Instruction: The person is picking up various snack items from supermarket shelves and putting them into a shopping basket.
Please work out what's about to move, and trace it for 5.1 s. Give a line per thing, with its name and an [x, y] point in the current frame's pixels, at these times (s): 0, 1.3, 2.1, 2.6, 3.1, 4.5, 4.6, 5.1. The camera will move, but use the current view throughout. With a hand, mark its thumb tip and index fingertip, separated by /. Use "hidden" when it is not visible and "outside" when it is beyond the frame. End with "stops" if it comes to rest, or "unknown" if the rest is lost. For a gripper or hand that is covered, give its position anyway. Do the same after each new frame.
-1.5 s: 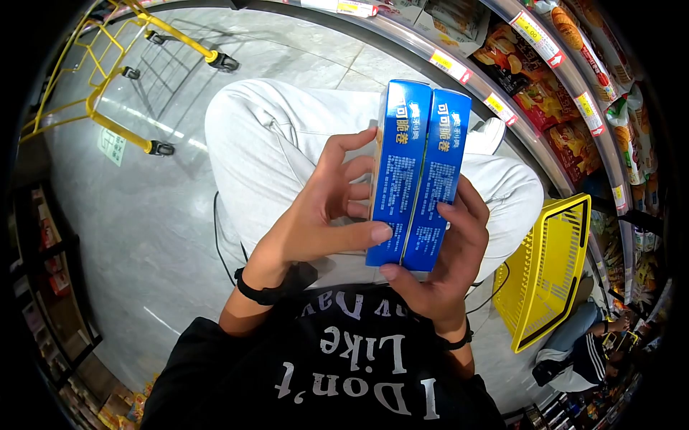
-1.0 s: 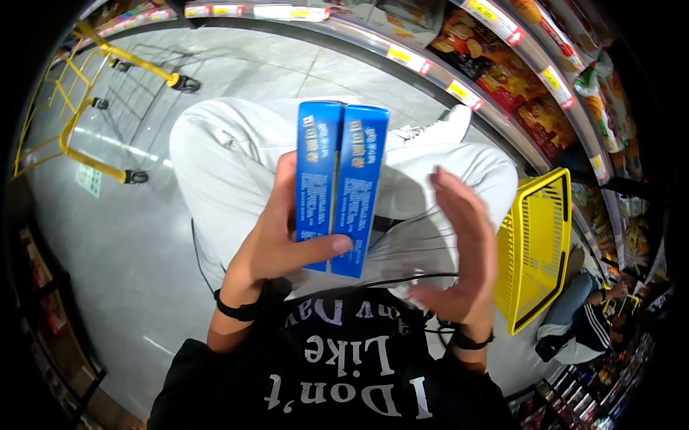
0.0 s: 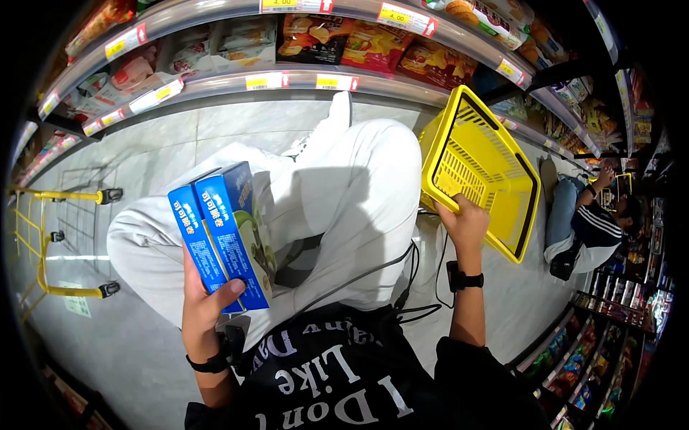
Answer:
blue and cream Oreo wafer roll box: [202, 247] [292, 238] [337, 227] [414, 211] [458, 168] [421, 164] [421, 164] hidden
blue and green Oreo wafer roll box: [237, 234] [328, 238] [387, 220] [459, 184] [481, 166] [458, 163] [454, 158] [420, 163]
left hand: [238, 281]/[205, 219] [318, 289]/[273, 202] [338, 287]/[302, 201] [327, 290]/[309, 211] [275, 270]/[253, 206] [347, 244]/[340, 206] [346, 244]/[339, 206] [344, 251]/[345, 210]
right hand: [438, 197]/[455, 202] [416, 210]/[440, 189] [365, 240]/[363, 198] [432, 228]/[439, 169] [469, 158]/[465, 156] [450, 151]/[462, 150] [448, 148]/[460, 156] [425, 157]/[427, 157]

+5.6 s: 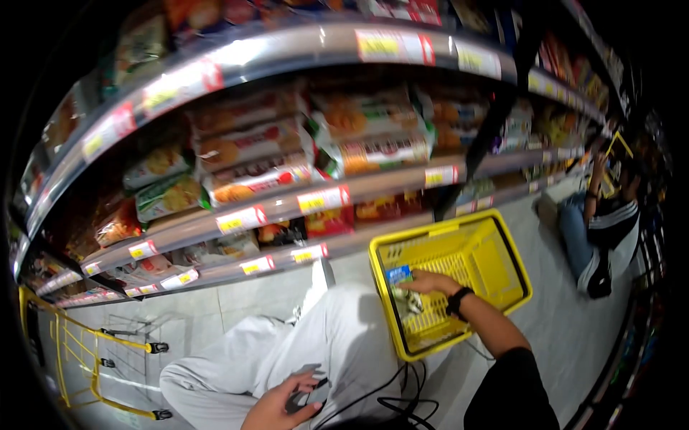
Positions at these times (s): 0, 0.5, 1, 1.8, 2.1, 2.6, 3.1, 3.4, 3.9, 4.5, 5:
blue and green Oreo wafer roll box: [405, 291] [381, 321] hidden hidden hidden hidden hidden hidden hidden hidden hidden
red and black NBA wafer roll box: hidden outside outside [235, 322] [219, 375] [231, 382] [228, 374] [230, 367] [228, 366] [228, 366] [221, 382]
left hand: [319, 405]/[313, 373] [267, 420]/[257, 392] outside/[229, 410] [256, 414]/[246, 387] [243, 403]/[231, 378] [239, 407]/[232, 386] [248, 419]/[219, 378] [250, 419]/[224, 377] [242, 413]/[223, 378] [241, 408]/[227, 380] [239, 413]/[225, 377]
right hand: [397, 283]/[405, 274] [420, 173]/[434, 155] outside [275, 375]/[274, 315] [254, 414]/[241, 362] [260, 405]/[259, 372] [260, 382]/[262, 361] [263, 379]/[265, 358] [260, 384]/[261, 359] [260, 401]/[256, 362] [259, 419]/[236, 404]

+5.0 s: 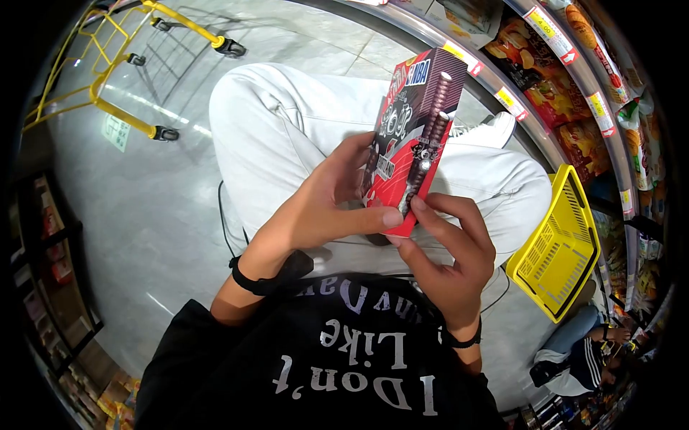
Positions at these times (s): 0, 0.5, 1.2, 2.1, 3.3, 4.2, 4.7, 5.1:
red and black NBA wafer roll box: [411, 142] [431, 184] [417, 216] [444, 190] [439, 177] [632, 249] [555, 235] [550, 226]
left hand: [396, 212]/[386, 133] [375, 258]/[397, 153] [326, 220]/[382, 216] [394, 243]/[408, 182] [403, 209]/[402, 176] [401, 200]/[414, 177] [419, 210]/[428, 184] [378, 190]/[388, 169]
right hand: [401, 236]/[412, 197] [395, 246]/[496, 159] [486, 207]/[489, 170] [461, 198]/[494, 148] [431, 208]/[457, 162] [609, 249]/[626, 247] [539, 225]/[547, 232] [530, 211]/[531, 219]

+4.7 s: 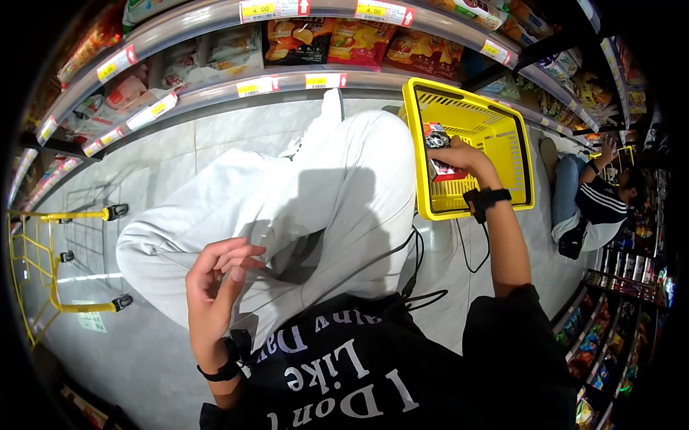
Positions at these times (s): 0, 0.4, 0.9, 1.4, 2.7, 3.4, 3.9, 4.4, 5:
orange NBA cream puff box: hidden hidden hidden hidden hidden [292, 106] [247, 256] [236, 242] [232, 246]
left hand: [243, 264]/[244, 237] [208, 274]/[218, 248] [210, 272]/[222, 245] [198, 280]/[208, 254] [161, 292]/[171, 275] [199, 297]/[181, 253] [243, 289]/[233, 262] [219, 266]/[219, 245] [210, 266]/[217, 243]
right hand: [427, 153]/[449, 148] [412, 148]/[425, 150] [416, 148]/[426, 141] [443, 108]/[456, 99] unknown

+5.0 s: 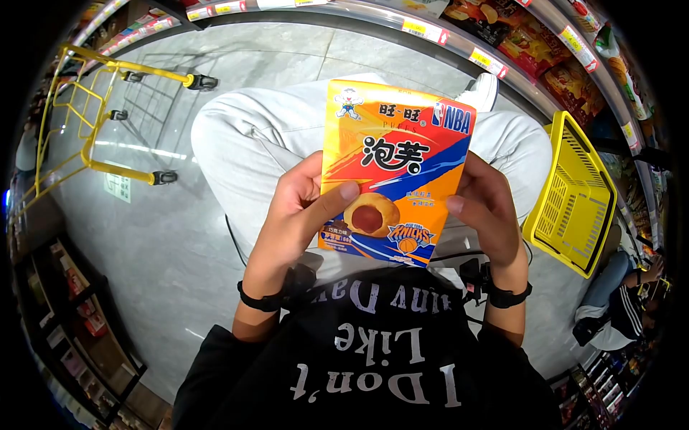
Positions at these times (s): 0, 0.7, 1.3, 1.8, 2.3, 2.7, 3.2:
orange NBA cream puff box: [393, 172] [396, 174] [394, 175] [392, 168] [380, 164] [343, 167] [339, 154]
left hand: [356, 182]/[366, 159] [365, 184]/[370, 163] [377, 203]/[370, 165] [377, 197]/[366, 163] [362, 213]/[346, 140] [289, 169]/[346, 147] [262, 154]/[317, 130]

